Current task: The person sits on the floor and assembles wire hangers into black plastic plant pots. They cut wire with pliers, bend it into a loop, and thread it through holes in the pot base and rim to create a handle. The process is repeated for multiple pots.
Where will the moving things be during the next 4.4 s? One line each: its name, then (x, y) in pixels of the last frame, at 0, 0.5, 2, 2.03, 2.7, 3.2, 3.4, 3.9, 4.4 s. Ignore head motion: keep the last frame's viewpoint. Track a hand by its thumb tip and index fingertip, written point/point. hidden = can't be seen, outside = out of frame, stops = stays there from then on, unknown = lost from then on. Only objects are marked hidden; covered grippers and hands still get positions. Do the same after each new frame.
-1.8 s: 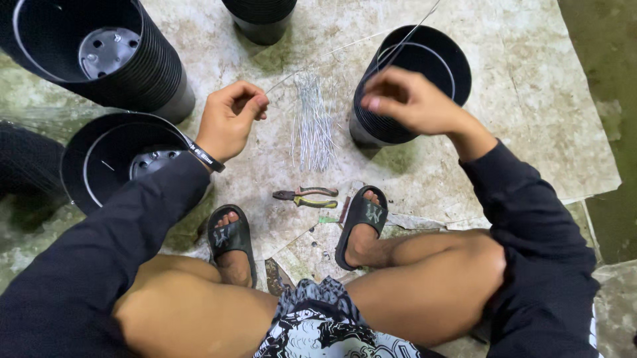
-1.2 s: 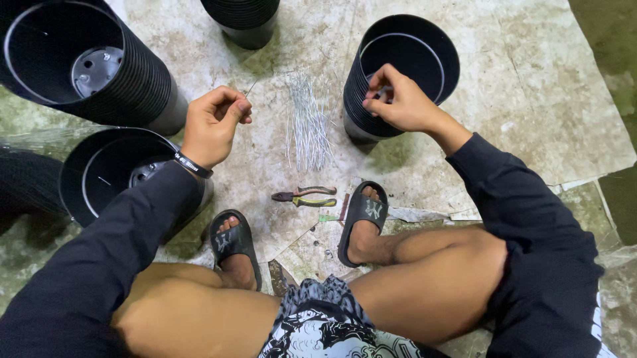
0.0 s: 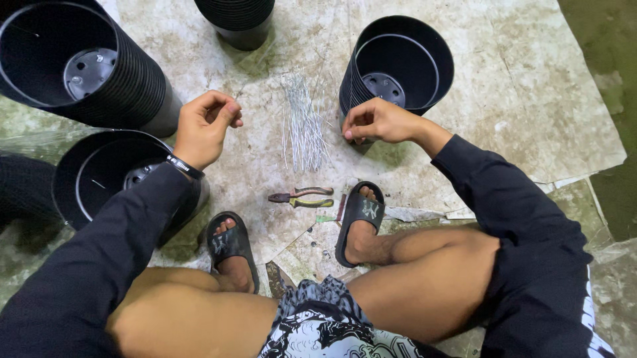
black plastic plant pot: (401, 68) (401, 68) (336, 96) (328, 105) (282, 187) (282, 189) (282, 189) (282, 189) (273, 197)
three-strand wire hanger: (333, 40) (398, 30) outside outside outside (327, 11) (326, 19) (292, 23) (291, 48)
left hand: (235, 105)/(236, 109) (324, 75)/(314, 47) (290, 155)/(298, 152) (282, 166)/(291, 162) (239, 260)/(246, 241) (197, 80)/(206, 56) (206, 94)/(192, 62) (198, 121)/(205, 114) (200, 134)/(205, 131)
right hand: (348, 136)/(346, 137) (414, 40)/(410, 39) outside outside (407, 71)/(412, 73) (394, 109)/(397, 110) (390, 118)/(394, 119) (397, 93)/(395, 92) (382, 142)/(381, 142)

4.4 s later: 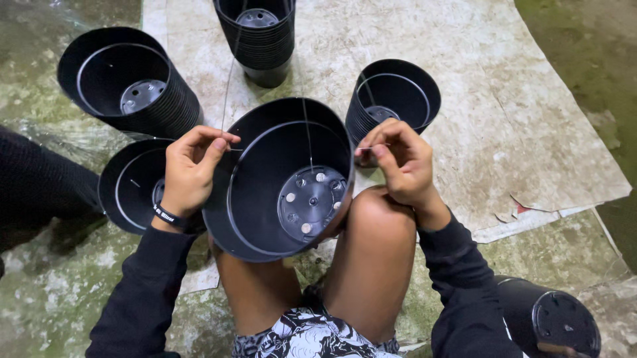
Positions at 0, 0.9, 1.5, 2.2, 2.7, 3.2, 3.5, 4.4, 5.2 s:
black plastic plant pot: (281, 179) (278, 180) (270, 185) (268, 192) (280, 183) (280, 183) (279, 183) (258, 190) (279, 177)
three-strand wire hanger: (302, 70) (268, 67) (294, 55) (312, 50) (334, 49) (339, 46) (327, 46) (301, 48) (243, 62)
left hand: (224, 139)/(228, 137) (225, 133)/(229, 132) (211, 149)/(216, 145) (224, 158)/(228, 155) (235, 151)/(237, 148) (236, 155)/(238, 152) (237, 153)/(239, 149) (205, 144)/(202, 139) (244, 146)/(238, 139)
right hand: (376, 145)/(375, 146) (359, 152)/(362, 151) (361, 129)/(355, 122) (344, 137)/(344, 123) (344, 140)/(359, 123) (345, 135)/(356, 127) (339, 129)/(350, 127) (271, 199)/(285, 160) (335, 161)/(335, 147)

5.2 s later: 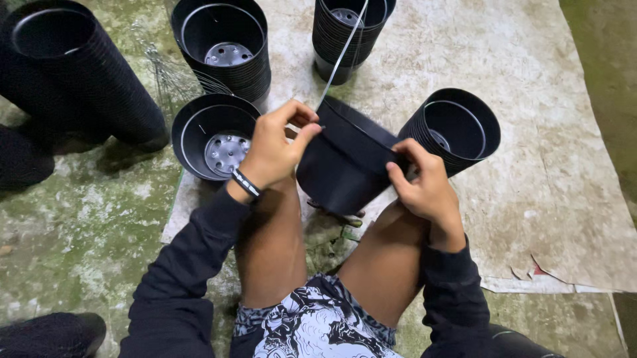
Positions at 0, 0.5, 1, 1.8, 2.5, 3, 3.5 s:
black plastic plant pot: (348, 159) (363, 168) (358, 166) (350, 180) stops
three-strand wire hanger: (343, 52) (362, 74) (353, 77) (337, 82) (330, 90) (322, 91) (320, 94)
left hand: (317, 125)/(312, 118) (344, 147)/(340, 137) (339, 143)/(335, 135) (335, 179)/(333, 161) (330, 178)/(325, 165) (328, 183)/(317, 179) (331, 180)/(328, 176)
right hand: (388, 165)/(393, 152) (402, 182)/(407, 175) (393, 179)/(398, 170) (388, 192)/(390, 182) (345, 193)/(356, 179) (339, 193)/(348, 185) (342, 191)/(350, 185)

